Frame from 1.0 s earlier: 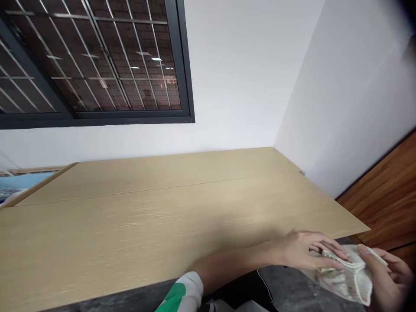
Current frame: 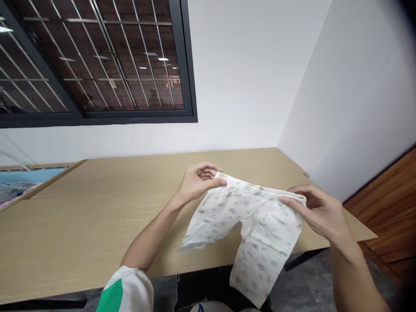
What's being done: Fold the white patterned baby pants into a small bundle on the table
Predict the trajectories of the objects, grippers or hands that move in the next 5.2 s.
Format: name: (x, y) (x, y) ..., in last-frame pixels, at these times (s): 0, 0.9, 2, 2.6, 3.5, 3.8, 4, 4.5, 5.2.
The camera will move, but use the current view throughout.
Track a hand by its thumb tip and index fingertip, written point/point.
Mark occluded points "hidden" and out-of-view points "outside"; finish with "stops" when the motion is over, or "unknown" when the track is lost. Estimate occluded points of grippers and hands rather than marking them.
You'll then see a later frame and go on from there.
white patterned baby pants: (250, 212) (216, 194) (216, 191) (216, 190) (213, 192) (214, 192) (212, 192) (202, 203) (201, 195)
left hand: (228, 182)/(222, 173) (197, 174)/(198, 175) (198, 216)/(189, 214) (197, 212)/(197, 215) (246, 218)/(243, 215) (243, 219)/(241, 220) (235, 215)/(236, 220) (190, 223)/(191, 227) (210, 237)/(203, 230)
right hand: (284, 199)/(288, 194) (226, 172)/(223, 172) (229, 179)/(229, 177) (230, 179)/(229, 177) (225, 173)/(226, 172) (224, 171)/(224, 169) (219, 167)/(219, 165) (199, 172)/(200, 168) (192, 229)/(182, 222)

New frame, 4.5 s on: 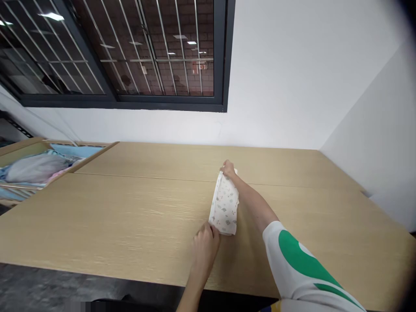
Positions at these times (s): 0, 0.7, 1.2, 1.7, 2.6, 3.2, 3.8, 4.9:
white patterned baby pants: (225, 205) (226, 196) (224, 202) (224, 201) (243, 244) (244, 230) (238, 214) (237, 209)
left hand: (211, 228)/(212, 231) (232, 247)/(224, 236) (234, 249)/(227, 230) (234, 249)/(227, 229) (238, 310)/(248, 307) (251, 274)/(251, 255) (249, 245)/(243, 227) (249, 244)/(243, 225)
right hand: (222, 168)/(223, 164) (214, 234)/(203, 223) (218, 189)/(213, 182) (227, 170)/(226, 160) (264, 302)/(254, 300) (247, 209)/(244, 208) (234, 204)/(229, 194) (233, 197)/(229, 186)

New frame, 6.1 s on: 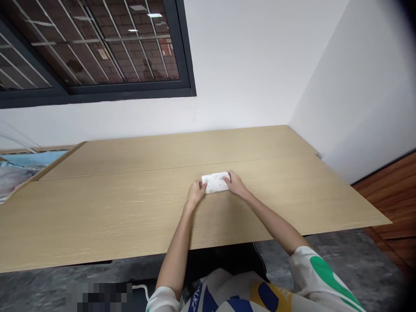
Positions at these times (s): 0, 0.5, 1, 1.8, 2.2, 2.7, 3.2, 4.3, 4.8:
white patterned baby pants: (216, 182) (216, 179) (217, 182) (210, 168) (205, 167) (205, 163) (205, 167) (269, 202) (397, 311)
left hand: (206, 183)/(205, 186) (216, 185)/(215, 174) (211, 185)/(209, 176) (203, 172)/(202, 168) (205, 176)/(201, 171) (211, 180)/(208, 175) (211, 180)/(208, 172) (257, 212)/(259, 201) outside
right hand: (224, 177)/(225, 176) (217, 184)/(213, 174) (224, 184)/(222, 174) (216, 165)/(217, 158) (207, 159)/(208, 153) (199, 173)/(194, 171) (205, 161)/(202, 156) (280, 199)/(282, 198) outside

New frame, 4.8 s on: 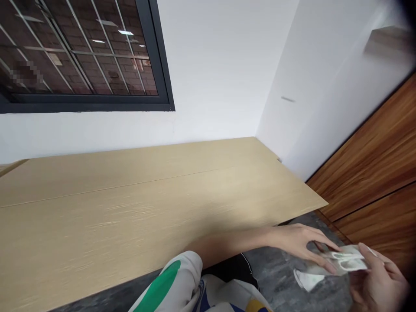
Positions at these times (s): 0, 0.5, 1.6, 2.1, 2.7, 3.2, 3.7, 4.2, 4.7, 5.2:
white patterned baby pants: (335, 263) (320, 234) (200, 193) (198, 189) (197, 185) (196, 185) (185, 196) (184, 187) (185, 196) (185, 195)
left hand: (339, 277)/(346, 255) (316, 233)/(324, 230) (175, 170)/(176, 170) (178, 166)/(179, 166) (230, 205)/(223, 204) (215, 201)/(216, 205) (174, 216)/(176, 215) (189, 226)/(186, 215) (192, 229)/(189, 214) (193, 229)/(189, 215)
right hand: (354, 247)/(361, 251) (316, 230)/(324, 219) (211, 166)/(209, 166) (208, 162)/(205, 163) (207, 163)/(207, 163) (201, 158)/(202, 156) (182, 164)/(181, 161) (165, 212)/(154, 203) (177, 196)/(171, 189) (180, 174)/(177, 168)

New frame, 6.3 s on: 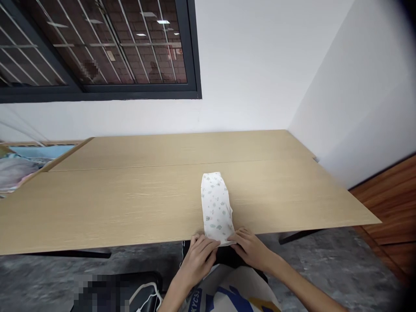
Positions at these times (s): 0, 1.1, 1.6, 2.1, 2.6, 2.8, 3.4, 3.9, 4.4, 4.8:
white patterned baby pants: (216, 208) (215, 190) (215, 197) (213, 199) (219, 217) (219, 215) (216, 204) (216, 200) (216, 204) (218, 203)
left hand: (211, 247)/(221, 243) (222, 223)/(215, 212) (222, 223)/(216, 207) (222, 232)/(216, 214) (209, 240)/(214, 235) (210, 231)/(213, 226) (207, 210)/(205, 202) (217, 213)/(215, 196) (221, 216)/(208, 198) (221, 217)/(207, 197)
right hand: (233, 243)/(224, 242) (203, 217)/(193, 207) (208, 193)/(202, 184) (216, 201)/(213, 195) (236, 239)/(226, 227) (236, 231)/(227, 225) (226, 198)/(226, 194) (216, 209)/(212, 195) (223, 211)/(221, 195) (231, 211)/(220, 195)

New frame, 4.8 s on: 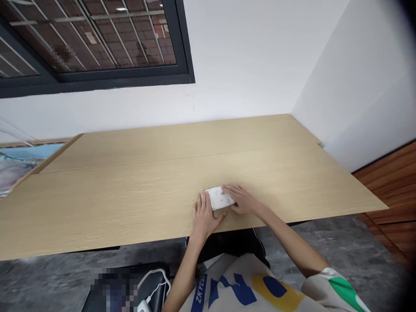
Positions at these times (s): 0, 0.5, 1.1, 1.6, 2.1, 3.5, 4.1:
white patterned baby pants: (219, 198) (215, 171) (208, 158) (208, 161) (210, 158) (396, 295) (364, 241)
left hand: (223, 211)/(208, 192) (209, 180)/(204, 172) (220, 172)/(213, 163) (220, 172)/(214, 164) (213, 169)/(206, 163) outside (385, 247)/(384, 235)
right hand: (232, 205)/(221, 189) (220, 163)/(221, 160) (203, 152)/(200, 146) (205, 159)/(201, 154) (211, 152)/(211, 146) unknown

